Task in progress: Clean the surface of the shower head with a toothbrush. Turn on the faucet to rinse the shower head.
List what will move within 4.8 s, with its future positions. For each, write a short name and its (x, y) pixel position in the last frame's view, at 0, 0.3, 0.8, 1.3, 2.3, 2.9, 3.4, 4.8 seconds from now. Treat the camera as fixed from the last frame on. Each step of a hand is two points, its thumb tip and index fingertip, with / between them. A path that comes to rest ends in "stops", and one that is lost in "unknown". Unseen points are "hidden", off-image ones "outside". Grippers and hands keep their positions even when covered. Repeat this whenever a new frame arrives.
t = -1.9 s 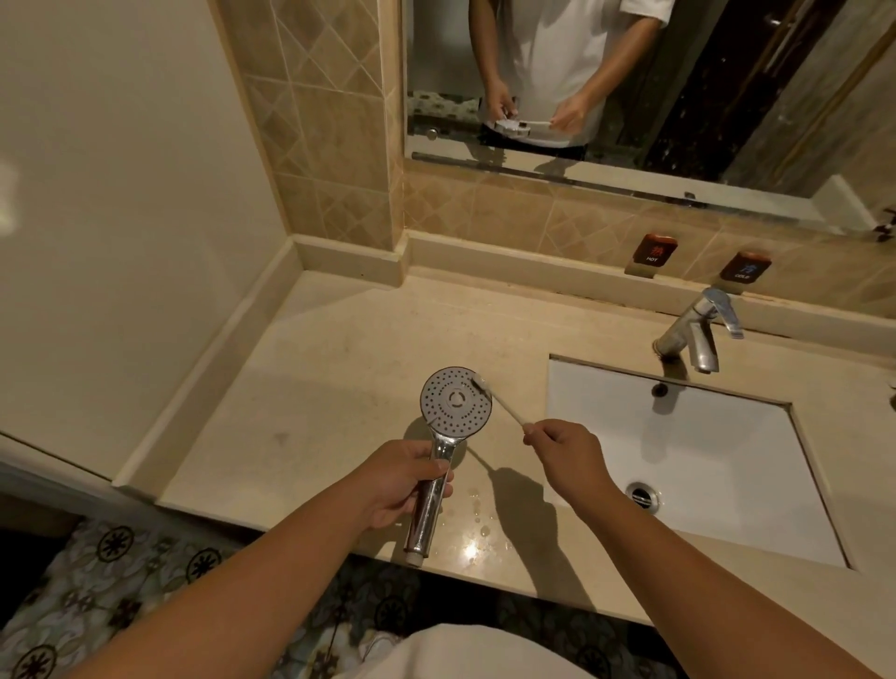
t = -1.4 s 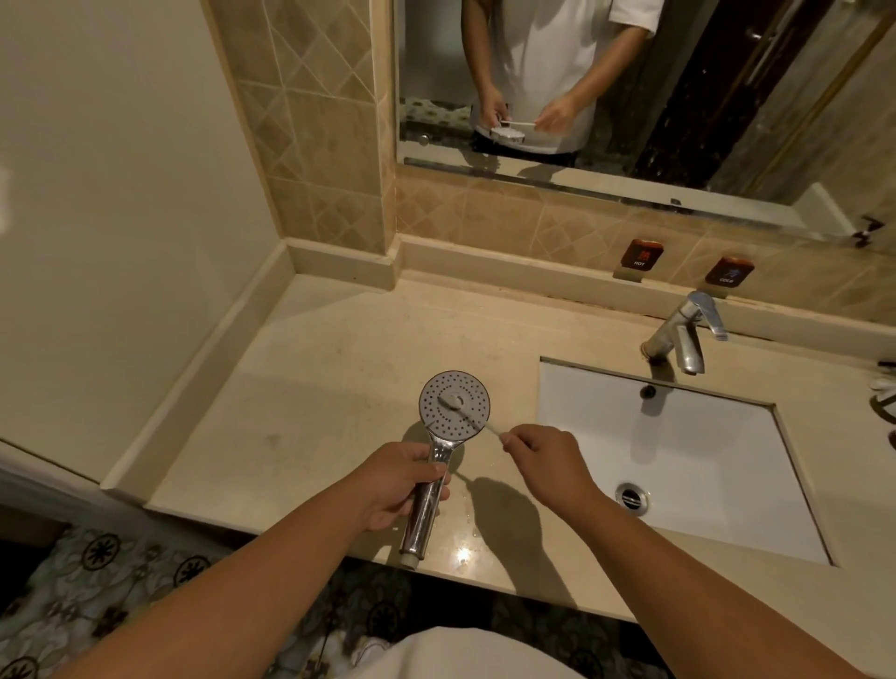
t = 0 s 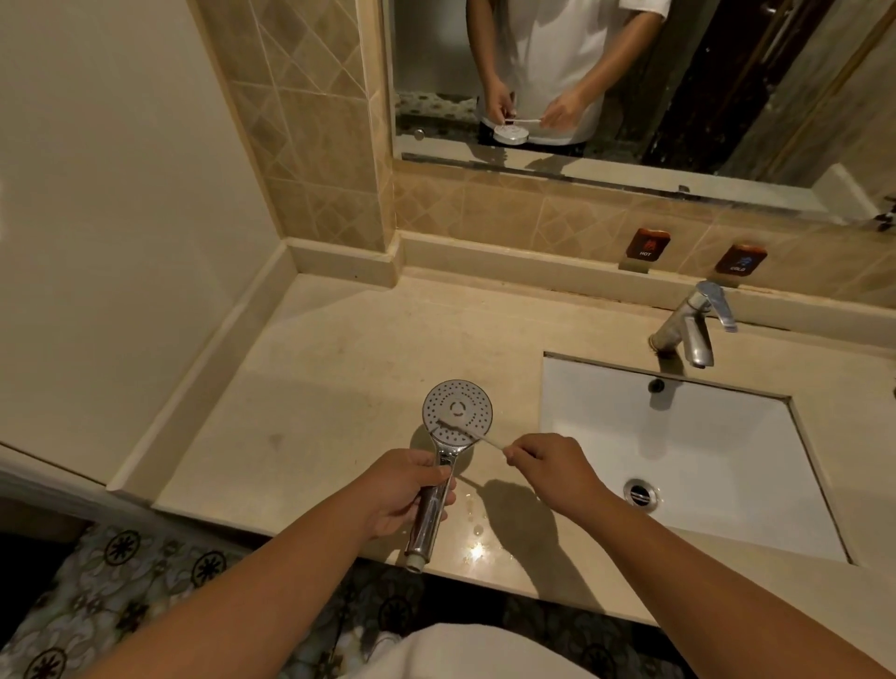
chrome handheld shower head: (448, 448) (451, 452) (445, 453) (460, 461) (477, 457) (565, 442) (669, 421) (669, 427)
white toothbrush: (477, 437) (504, 412) (516, 438) (502, 451) (518, 445) stops
left hand: (447, 475)/(453, 478) (449, 475)/(453, 480) (444, 480)/(450, 484) (459, 489)/(465, 494) (476, 485)/(481, 488) (563, 467)/(567, 471) (669, 445)/(675, 447) (668, 447)/(676, 451)
right hand: (507, 446)/(507, 469) (528, 426)/(520, 446) (536, 469)/(523, 470) (503, 481)/(502, 487) (515, 499)/(527, 502) (641, 449)/(665, 430) (725, 322)/(746, 315) (699, 290)/(705, 302)

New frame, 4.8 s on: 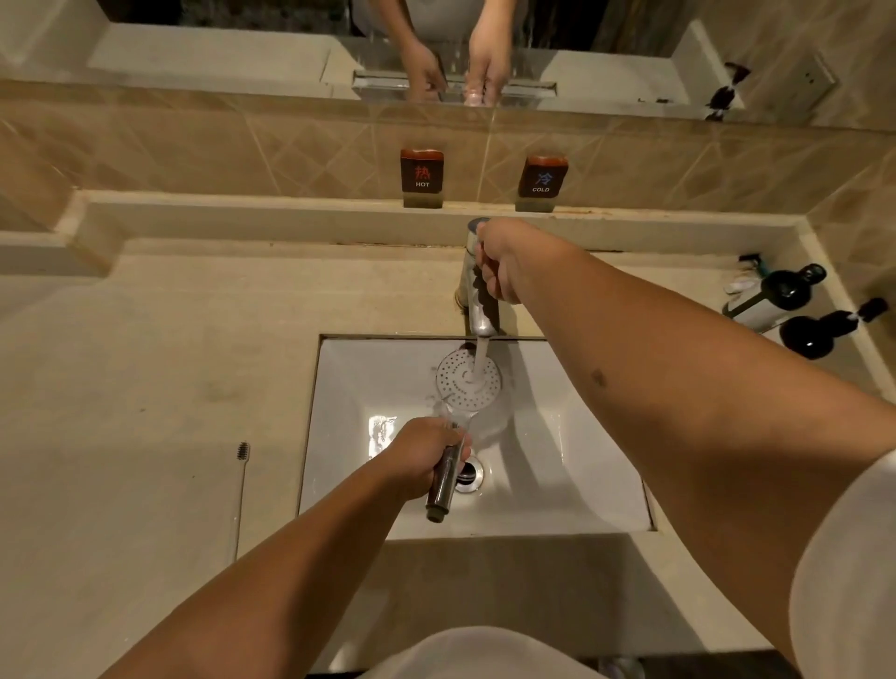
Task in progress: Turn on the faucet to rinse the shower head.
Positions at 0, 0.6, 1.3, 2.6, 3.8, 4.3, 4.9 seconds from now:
chrome handheld shower head: (461, 413) (462, 427) (458, 420) (457, 413) (451, 404) (438, 415) (397, 407)
chrome faucet lever: (480, 238) (481, 239) (480, 236) (481, 236) (488, 240) (488, 243) (496, 259)
left hand: (458, 439)/(467, 443) (458, 450)/(468, 459) (456, 448)/(466, 452) (454, 438)/(464, 440) (444, 430)/(458, 428) (432, 438)/(445, 441) (408, 447)/(412, 439)
right hand: (472, 235)/(473, 253) (472, 234)/(474, 251) (475, 234)/(476, 250) (474, 228)/(484, 249) (483, 234)/(481, 266) (484, 232)/(480, 265) (481, 315)/(509, 318)

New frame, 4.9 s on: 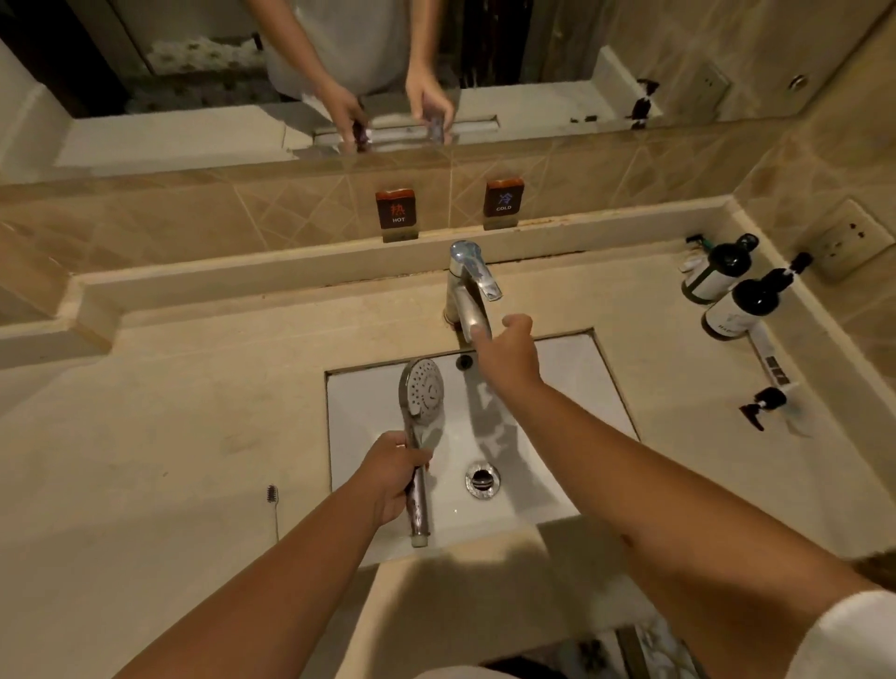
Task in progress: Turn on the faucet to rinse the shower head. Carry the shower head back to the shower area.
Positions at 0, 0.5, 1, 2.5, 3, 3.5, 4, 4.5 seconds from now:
chrome handheld shower head: (412, 423) (445, 438) (647, 623) hidden hidden hidden hidden hidden
left hand: (428, 458)/(431, 449) (451, 472)/(461, 460) (632, 670)/(651, 654) unknown
right hand: (474, 324)/(499, 323) (431, 486)/(452, 474) outside unknown

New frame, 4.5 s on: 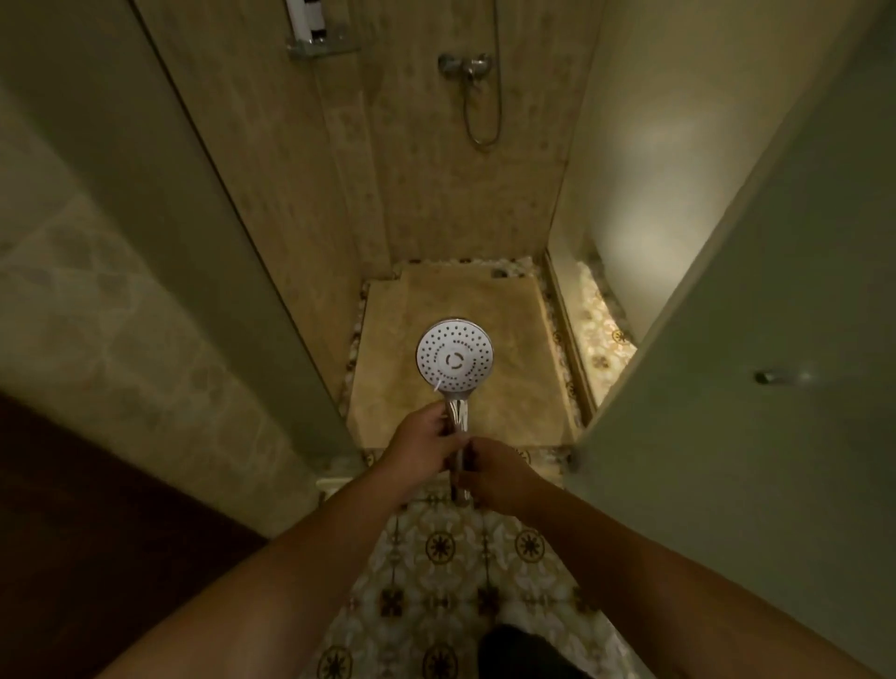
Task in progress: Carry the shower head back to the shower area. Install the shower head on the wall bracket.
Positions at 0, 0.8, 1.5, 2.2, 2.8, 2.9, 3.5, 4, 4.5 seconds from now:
chrome handheld shower head: (456, 396) (480, 215) (463, 119) (476, 53) outside outside outside outside outside
left hand: (467, 434)/(471, 412) (488, 232)/(488, 228) (464, 136)/(467, 125) (477, 64)/(482, 52) outside outside outside outside outside
right hand: (455, 476)/(451, 467) (484, 264)/(480, 263) (456, 154)/(451, 151) (471, 89)/(468, 88) (486, 2)/outside outside outside outside outside

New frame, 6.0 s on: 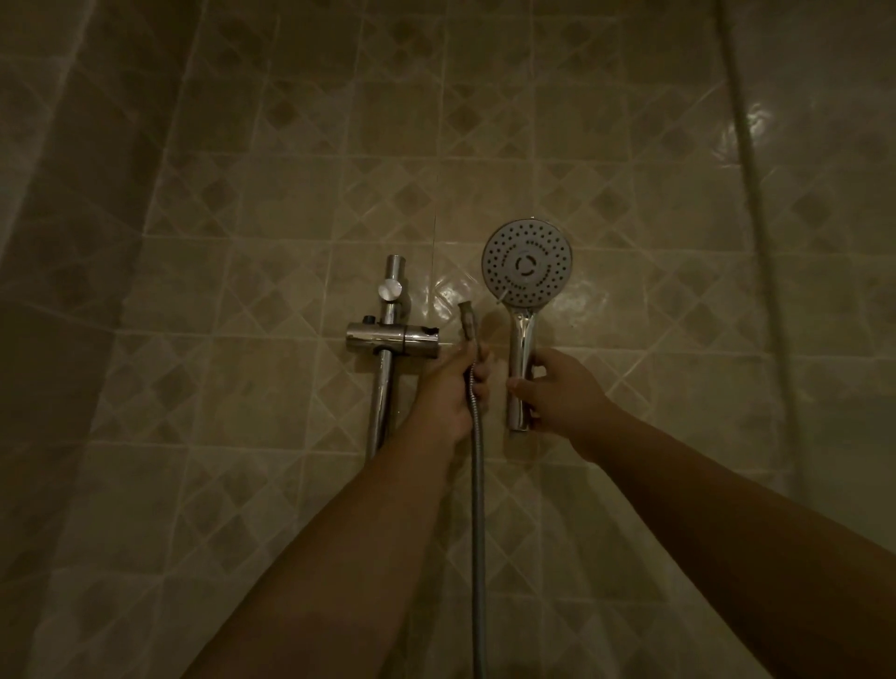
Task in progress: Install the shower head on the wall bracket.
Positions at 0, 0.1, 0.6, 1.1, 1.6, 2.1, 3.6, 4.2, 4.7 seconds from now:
chrome handheld shower head: (524, 314) (530, 316) (511, 330) (434, 392) (383, 479) (385, 604) outside outside outside
metal shower hose: (477, 504) (481, 522) outside outside outside outside outside outside outside
left hand: (475, 340)/(488, 350) (485, 356)/(497, 369) (476, 497)/(490, 507) (406, 585)/(420, 612) outside outside outside outside outside
right hand: (507, 379)/(511, 362) (515, 382)/(518, 365) (489, 404)/(494, 386) (401, 487)/(409, 465) (348, 613)/(347, 578) outside outside outside outside

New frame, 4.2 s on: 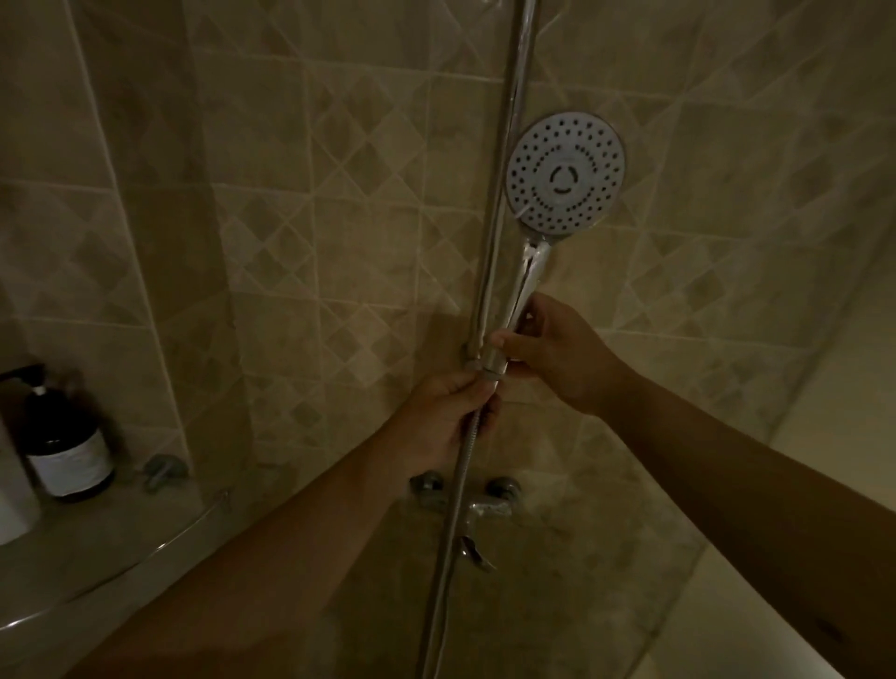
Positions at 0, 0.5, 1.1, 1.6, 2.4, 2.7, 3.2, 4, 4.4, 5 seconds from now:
chrome handheld shower head: (539, 244) (537, 265) (515, 268) (549, 271) (516, 282) (525, 290) (534, 296) (524, 294) (547, 301) (550, 302)
metal shower hose: (451, 535) (462, 545) (479, 545) (461, 549) (483, 554) (460, 556) (461, 554) (490, 556) (481, 554) (476, 554)
left hand: (497, 381)/(507, 390) (501, 400)/(508, 400) (502, 401)/(508, 410) (506, 398)/(513, 402) (503, 420)/(508, 432) (496, 411)/(497, 427) (498, 414)/(502, 426) (510, 425)/(517, 433) stops
right hand: (488, 337)/(492, 318) (476, 352)/(495, 325) (473, 363)/(506, 340) (485, 359)/(505, 335) (482, 381)/(478, 361) (476, 374)/(491, 356) (493, 380)/(493, 358) (486, 391)/(490, 374) (486, 387)/(497, 366) (495, 380)/(501, 349)

